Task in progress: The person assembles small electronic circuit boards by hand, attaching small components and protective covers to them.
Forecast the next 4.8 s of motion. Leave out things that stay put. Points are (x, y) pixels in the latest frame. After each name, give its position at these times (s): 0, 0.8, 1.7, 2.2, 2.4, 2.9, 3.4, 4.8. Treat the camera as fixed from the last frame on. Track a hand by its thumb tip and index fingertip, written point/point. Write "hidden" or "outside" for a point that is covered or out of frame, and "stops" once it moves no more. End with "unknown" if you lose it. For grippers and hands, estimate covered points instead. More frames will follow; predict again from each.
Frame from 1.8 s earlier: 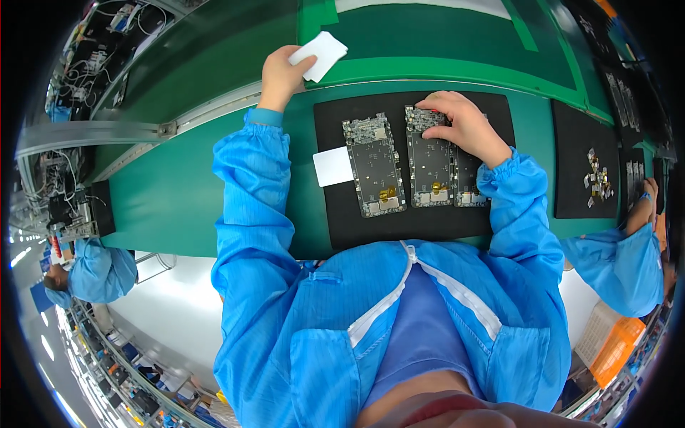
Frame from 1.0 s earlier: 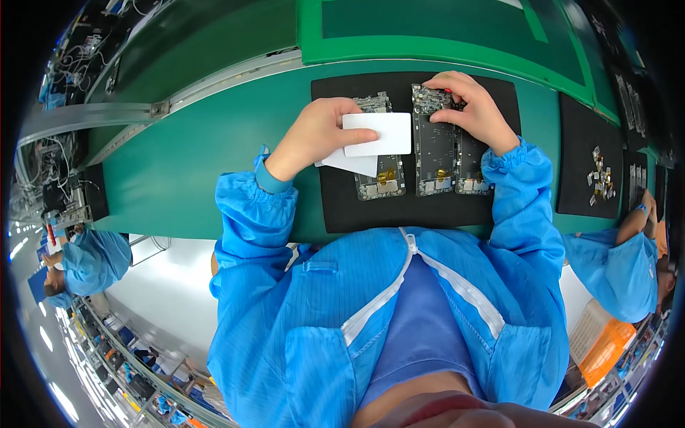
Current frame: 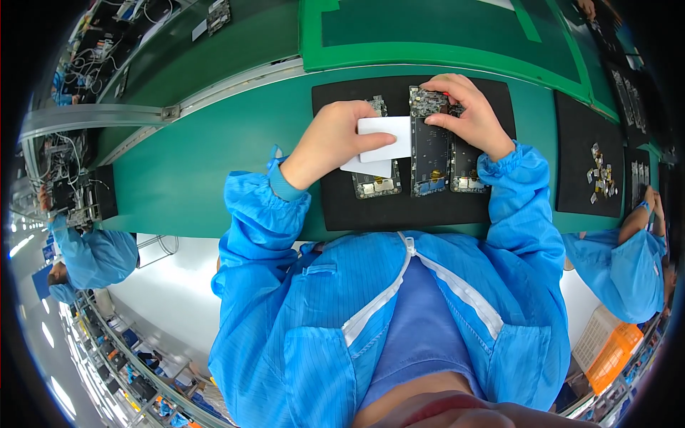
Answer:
dark circuit board: (468, 160) (475, 147) (498, 136) (487, 142) stops
white chip card: (384, 137) (390, 92) (455, 116) (455, 127) stops
black foam mat: hidden (642, 181) (642, 181) (642, 181) (642, 181) (642, 181) (632, 100) (585, 108)
dark circuit board: hidden hidden hidden hidden hidden hidden (628, 104) (544, 81)
dark circuit board: hidden hidden hidden hidden hidden hidden (637, 109) (583, 100)
dark circuit board: hidden hidden hidden hidden hidden hidden (643, 112) (605, 115)
left hand: (391, 141)/(375, 132) (391, 114)/(379, 75) (455, 124)/(451, 99) (463, 131)/(457, 86) (403, 90)/(386, 58) (300, 97)/(296, 88) (301, 101)/(298, 94) (519, 97)/(523, 85)
right hand: (431, 121)/(425, 87) (476, 123)/(473, 98) (501, 116)/(504, 89) (487, 118)/(487, 93) (502, 119)/(509, 92) (631, 148)/(628, 152) (633, 139)/(628, 148) (617, 165)/(604, 170)

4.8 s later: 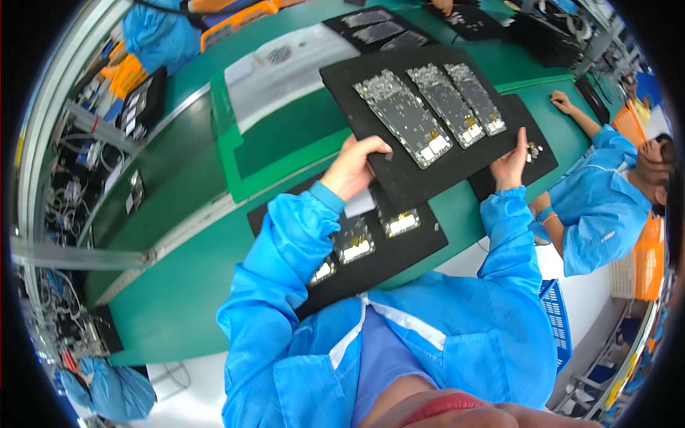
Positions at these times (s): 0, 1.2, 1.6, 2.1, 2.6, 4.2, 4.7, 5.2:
black foam mat: (420, 123) (281, 131) (285, 127) (295, 129) (292, 136) (290, 133) (343, 233) (347, 236)
dark circuit board: (404, 118) (250, 149) (249, 157) (249, 157) (249, 157) (247, 146) (292, 248) (310, 251)
dark circuit board: (446, 105) (285, 128) (284, 133) (284, 133) (284, 133) (284, 128) (342, 229) (351, 232)
dark circuit board: (476, 98) (324, 110) (324, 114) (324, 114) (324, 114) (323, 108) (394, 205) (390, 213)
stack of white cards: (236, 71) (236, 71) (236, 71) (241, 70) (210, 71) (209, 246) stops
left hand: (386, 147)/(387, 134) (229, 165)/(230, 163) (215, 87)/(207, 63) (235, 84)/(232, 64) (208, 87)/(202, 78) (229, 191)/(227, 181) (278, 322)/(258, 284) (294, 308)/(278, 288)
right hand: (522, 127)/(512, 141) (391, 124)/(389, 107) (384, 129)/(392, 109) (388, 136)/(396, 112) (389, 136)/(396, 114) (377, 118)/(380, 111) (476, 230)/(467, 205) (454, 220)/(458, 200)

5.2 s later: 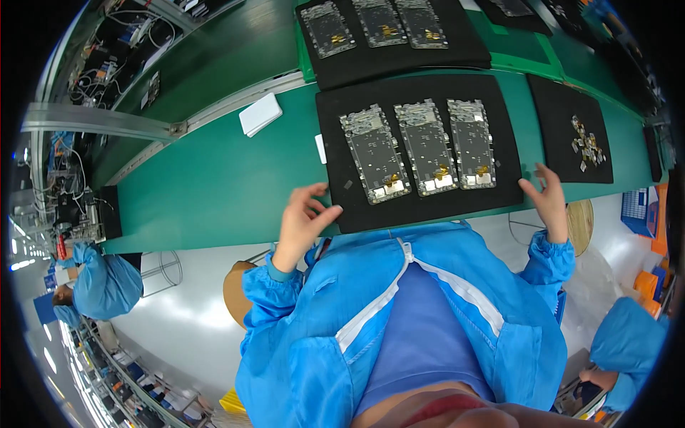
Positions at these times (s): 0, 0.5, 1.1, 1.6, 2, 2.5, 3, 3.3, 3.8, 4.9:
dark circuit board: (426, 148) (434, 169) (434, 169) (434, 169) (434, 169) (434, 169) (434, 169) (428, 150) (430, 153) (431, 143)
dark circuit board: (472, 144) (466, 115) (466, 115) (466, 115) (466, 115) (466, 115) (466, 115) (466, 115) (466, 115) (472, 140)
white chip card: hidden (267, 113) (270, 111) (337, 158) (339, 161) (336, 165) (338, 153) stops
white chip card: hidden hidden hidden hidden hidden hidden hidden (258, 114) (300, 112) (387, 141)
left hand: (335, 212)/(323, 186) (262, 115)/(240, 115) (254, 131)/(244, 129) (323, 165)/(311, 149) (324, 187)/(319, 186) (320, 170)/(307, 159) (314, 136)/(298, 123) (254, 114)/(230, 120) (279, 110)/(267, 108) (389, 140)/(375, 120)
right hand: (522, 181)/(529, 165) (374, 148)/(365, 118) (372, 137)/(351, 110) (382, 134)/(364, 98) (385, 133)/(369, 101) (382, 134)/(365, 103) (366, 133)/(358, 107) (400, 119)/(396, 98) (424, 128)/(416, 102) (428, 123)/(422, 99)

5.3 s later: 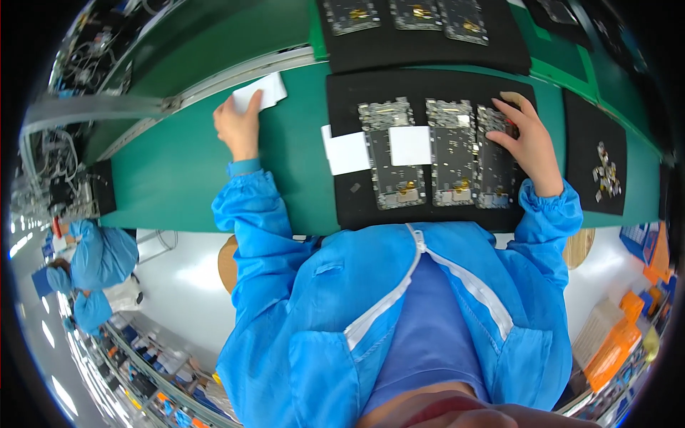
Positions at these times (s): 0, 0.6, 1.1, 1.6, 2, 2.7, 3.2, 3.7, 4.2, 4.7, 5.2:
black foam mat: (423, 30) (423, 30) (423, 30) (423, 30) (423, 30) (425, 21) (431, 21) (436, 147) (425, 144) stops
dark circuit board: (496, 157) (510, 159) (509, 160) (508, 158) (509, 159) (505, 153) (505, 153) hidden hidden hidden hidden
dark circuit board: (351, 13) (351, 13) (351, 13) (351, 13) (351, 13) (349, 0) outside (361, 137) (349, 144) (360, 139) (364, 140)
dark circuit board: (415, 12) (415, 12) (415, 12) (415, 12) (415, 12) (412, 0) outside (435, 142) (437, 170) stops
dark circuit board: (462, 19) (462, 19) (462, 19) (462, 19) (462, 19) (462, 11) (469, 15) (486, 158) (479, 188) stops
white chip card: (259, 92) (435, 132) (459, 138) (466, 150) (475, 152) (471, 140) (471, 140) hidden hidden hidden hidden
white chip card: hidden hidden hidden hidden hidden hidden hidden hidden (264, 92) (261, 92) (233, 100)
left hand: (259, 94)/(231, 98) (443, 144)/(437, 104) (466, 148)/(456, 118) (474, 164)/(474, 135) (474, 165)/(486, 137) (340, 57)/(312, 47) (329, 57)/(313, 34) (351, 229)/(334, 198) (261, 91)/(242, 90) (260, 90)/(243, 88) (236, 100)/(229, 104)
right hand: (493, 134)/(499, 102) (518, 143)/(528, 113) (519, 143)/(530, 112) (514, 142)/(522, 109) (514, 145)/(521, 111) (527, 58)/(538, 55) (542, 70)/(542, 63) (538, 231)/(545, 194) (460, 196)/(452, 163) (365, 125)/(350, 77) (359, 112)/(345, 80)

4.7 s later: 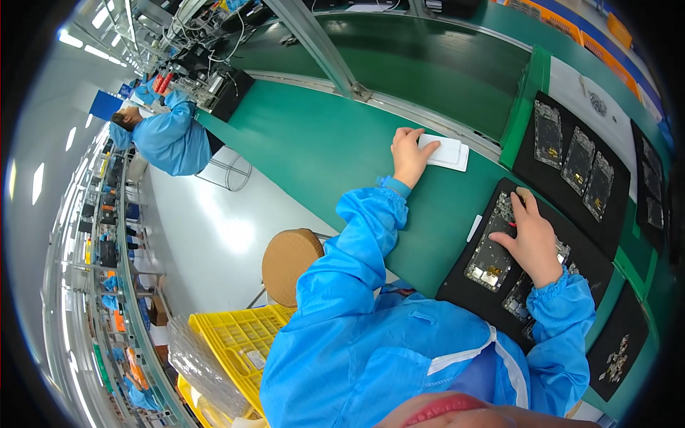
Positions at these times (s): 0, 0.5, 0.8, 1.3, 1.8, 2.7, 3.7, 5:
dark circuit board: (497, 242) (500, 245) (506, 239) (512, 243) (502, 248) (510, 250) stops
dark circuit board: (521, 296) (521, 296) (521, 296) (521, 296) (521, 296) (534, 279) stops
dark circuit board: (538, 323) (538, 323) (538, 323) (538, 323) (538, 323) (538, 323) (538, 323) (555, 308)
white chip card: (441, 150) (432, 142) (452, 212) (470, 226) (483, 226) (473, 219) stops
white chip card: hidden hidden hidden hidden hidden (433, 143) (514, 261) hidden
left hand: (437, 145)/(424, 132) (427, 142)/(418, 139) (447, 211)/(446, 189) (465, 225)/(468, 204) (490, 219)/(490, 196) (425, 134)/(411, 125) (513, 261)/(520, 237) (535, 257)/(544, 233)
right hand: (502, 234)/(516, 194) (506, 222)/(513, 194) (517, 223)/(524, 192) (515, 225)/(522, 192) (513, 224)/(520, 195) (549, 261)/(561, 231) (545, 268)/(559, 234) (569, 297)/(583, 273)

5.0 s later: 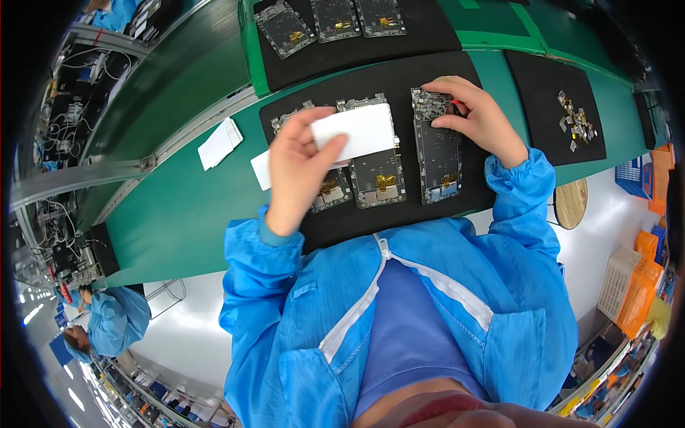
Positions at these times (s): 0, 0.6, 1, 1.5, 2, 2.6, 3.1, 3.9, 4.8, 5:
black foam mat: (353, 32) (353, 32) (353, 32) (350, 15) (367, 115) (379, 141) stops
dark circuit board: (285, 29) (285, 29) (285, 29) (277, 21) (274, 131) (295, 169) (314, 158) stops
dark circuit board: (335, 16) (335, 16) (335, 16) (326, 8) (336, 112) (312, 187) (312, 187) (312, 187) (312, 187) (333, 154)
dark circuit board: (380, 14) (380, 14) (380, 14) (374, 1) (419, 97) (419, 173) stops
white chip card: (353, 132) (391, 153) (394, 139) (394, 139) hidden hidden hidden hidden hidden hidden
white chip card: hidden hidden hidden hidden hidden (223, 144) (233, 167) (266, 181) (273, 174) (273, 174)
white chip card: hidden hidden hidden hidden hidden hidden hidden (204, 159) (227, 139) (227, 139)
left hand: (343, 139)/(331, 109) (402, 155)/(393, 129) (256, 81)/(247, 72) (268, 74)/(260, 54) (288, 234)/(260, 192) (217, 150)/(197, 154) (214, 177)/(202, 168) (250, 189)/(238, 174) (221, 147)/(204, 148) (223, 144)/(205, 146)
right hand: (436, 126)/(427, 92) (435, 128)/(425, 90) (434, 84)/(432, 60) (450, 23)/(458, 19) (514, 163)/(517, 131) (454, 180)/(438, 141) (300, 141)/(276, 112) (301, 135)/(277, 107) (303, 134)/(289, 103) (355, 114)/(341, 81)

